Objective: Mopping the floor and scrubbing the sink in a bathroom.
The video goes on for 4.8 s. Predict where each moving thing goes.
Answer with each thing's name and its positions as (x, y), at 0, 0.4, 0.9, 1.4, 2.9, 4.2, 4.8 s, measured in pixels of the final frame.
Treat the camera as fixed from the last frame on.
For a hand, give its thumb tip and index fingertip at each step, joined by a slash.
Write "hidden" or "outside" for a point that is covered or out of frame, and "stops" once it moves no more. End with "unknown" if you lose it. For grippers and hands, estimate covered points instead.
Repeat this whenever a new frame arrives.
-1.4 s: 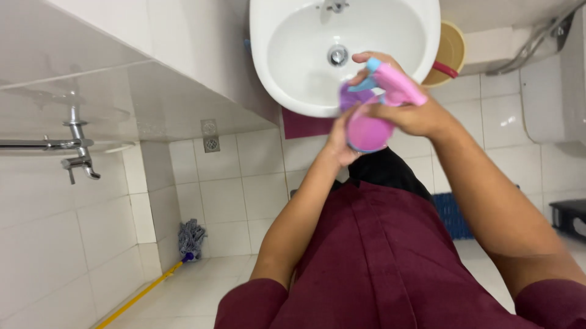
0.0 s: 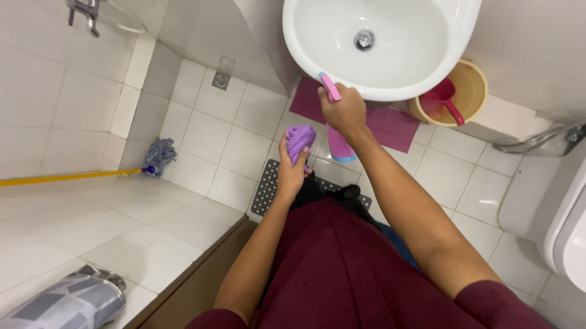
pink spray bottle with blue trim: (340, 135) (316, 81) (272, 45) (258, 38) outside outside outside
purple cleaning cloth: (299, 142) (283, 95) (290, 19) outside (441, 15) outside outside
left hand: (306, 146)/(285, 130) (285, 104)/(272, 85) (261, 64)/(274, 27) (236, 57)/(273, 42) outside outside outside
right hand: (319, 87)/(328, 94) (297, 23)/(311, 35) (281, 11)/(294, 2) outside (427, 35)/(428, 18) outside outside

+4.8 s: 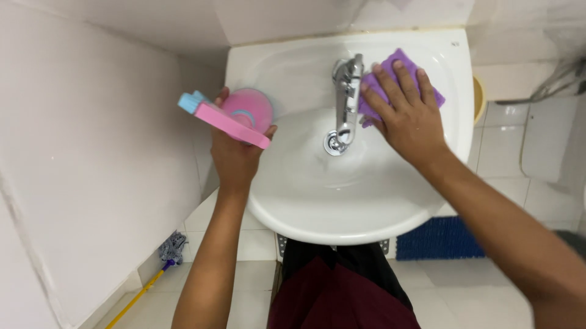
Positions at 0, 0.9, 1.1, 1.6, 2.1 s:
purple cleaning cloth: (399, 86) (291, 154) (330, 147) (291, 151) (277, 188)
left hand: (277, 130)/(222, 97) (275, 133)/(215, 104) stops
right hand: (370, 124)/(371, 82) (287, 170)/(280, 142) (324, 163)/(324, 129) (290, 167)/(280, 141) (276, 204)/(274, 173)

